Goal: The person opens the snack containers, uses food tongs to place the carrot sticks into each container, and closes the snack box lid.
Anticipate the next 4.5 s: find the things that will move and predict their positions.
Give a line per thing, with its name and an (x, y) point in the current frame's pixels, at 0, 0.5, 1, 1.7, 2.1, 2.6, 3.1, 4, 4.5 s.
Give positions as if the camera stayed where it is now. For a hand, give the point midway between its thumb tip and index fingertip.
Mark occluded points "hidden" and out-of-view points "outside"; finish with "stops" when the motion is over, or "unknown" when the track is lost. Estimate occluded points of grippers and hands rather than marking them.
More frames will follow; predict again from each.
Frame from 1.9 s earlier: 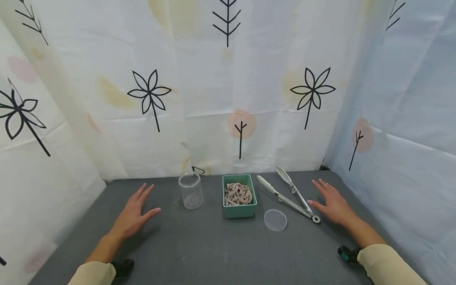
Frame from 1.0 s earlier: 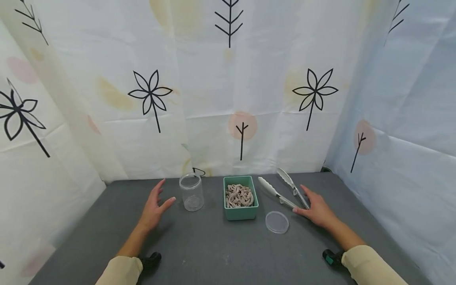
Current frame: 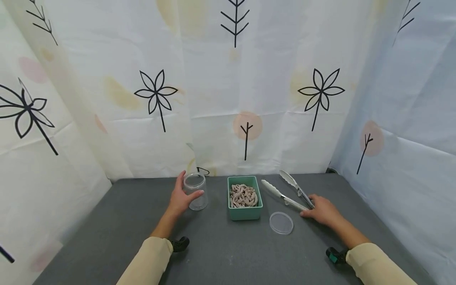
clear plastic jar: (196, 192) (196, 192) (201, 192) (209, 194) stops
white and steel food tongs: (294, 197) (295, 196) (296, 191) (296, 182) (298, 175) (290, 163) (275, 162) (261, 175) (262, 178)
left hand: (191, 181) (194, 182) (199, 182) (207, 185) stops
right hand: (306, 207) (309, 203) (310, 195) (308, 178) (308, 164) (302, 147) (287, 145) (265, 161) (258, 173)

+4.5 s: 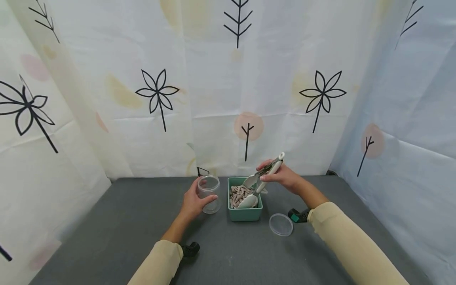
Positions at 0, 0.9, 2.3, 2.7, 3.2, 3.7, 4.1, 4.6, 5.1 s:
white and steel food tongs: (262, 179) (261, 178) (263, 181) (265, 179) (267, 173) (263, 161) (246, 160) (237, 169) (239, 171)
bunch of beige snack sticks: hidden hidden hidden (242, 184) (242, 177) (235, 164) (218, 163) (213, 173) (213, 179)
right hand: (258, 174) (259, 174) (262, 180) (262, 178) (264, 169) (258, 158) (244, 155) (234, 166) (237, 167)

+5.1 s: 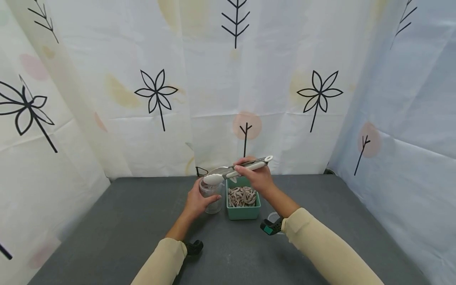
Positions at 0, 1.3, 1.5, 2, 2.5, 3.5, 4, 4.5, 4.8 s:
white and steel food tongs: (237, 170) (271, 171) (270, 173) (267, 181) (266, 179) (268, 173) (267, 166) (252, 155) (241, 154)
bunch of beige snack sticks: (212, 178) (212, 207) stops
bunch of beige snack sticks: hidden hidden hidden hidden hidden (243, 186) (242, 179) (226, 167) (216, 166)
right hand: (235, 166) (269, 167) (267, 169) (263, 178) (262, 178) (264, 170) (264, 162) (250, 150) (239, 149)

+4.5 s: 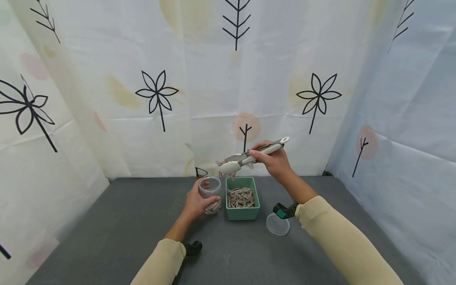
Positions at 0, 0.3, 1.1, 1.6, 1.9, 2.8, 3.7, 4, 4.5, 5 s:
white and steel food tongs: (252, 156) (241, 155) (236, 169) (238, 167) (247, 162) (264, 177) (256, 185) (257, 183) (260, 180) (263, 173)
bunch of beige snack sticks: (226, 167) (216, 167) (211, 182) (214, 207) (214, 208) hidden hidden hidden hidden hidden
bunch of beige snack sticks: hidden hidden hidden hidden hidden hidden hidden (237, 192) (238, 189) (240, 180)
right hand: (250, 151) (239, 149) (233, 165) (237, 162) (245, 158) (263, 172) (254, 182) (255, 180) (258, 177) (262, 169)

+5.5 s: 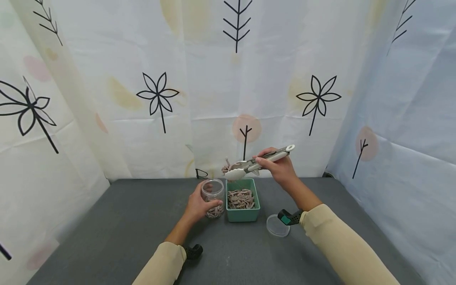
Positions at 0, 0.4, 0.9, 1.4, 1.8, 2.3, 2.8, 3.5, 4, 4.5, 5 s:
white and steel food tongs: (257, 163) (244, 162) (238, 167) (240, 170) (239, 172) (245, 167) (262, 167) (259, 188) (257, 190) (257, 190) (260, 184)
bunch of beige snack sticks: (232, 169) (217, 168) (210, 174) (213, 177) (212, 182) (214, 200) hidden hidden hidden hidden hidden
right hand: (255, 158) (242, 158) (237, 163) (238, 167) (238, 168) (245, 163) (262, 162) (257, 185) (255, 188) (256, 185) (258, 179)

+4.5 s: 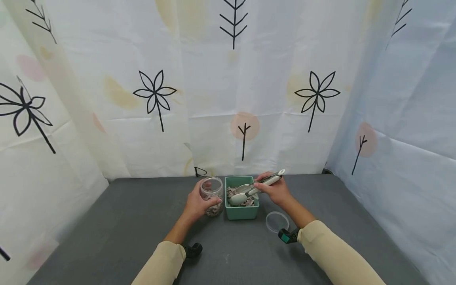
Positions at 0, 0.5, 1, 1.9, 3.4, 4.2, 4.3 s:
white and steel food tongs: (256, 188) (259, 182) (262, 172) (253, 155) (240, 168) (261, 170) (261, 174)
bunch of beige snack sticks: (236, 194) (237, 190) (238, 181) (226, 164) (213, 189) hidden hidden
right hand: (255, 183) (257, 177) (260, 167) (251, 150) (240, 162) (260, 166) (260, 169)

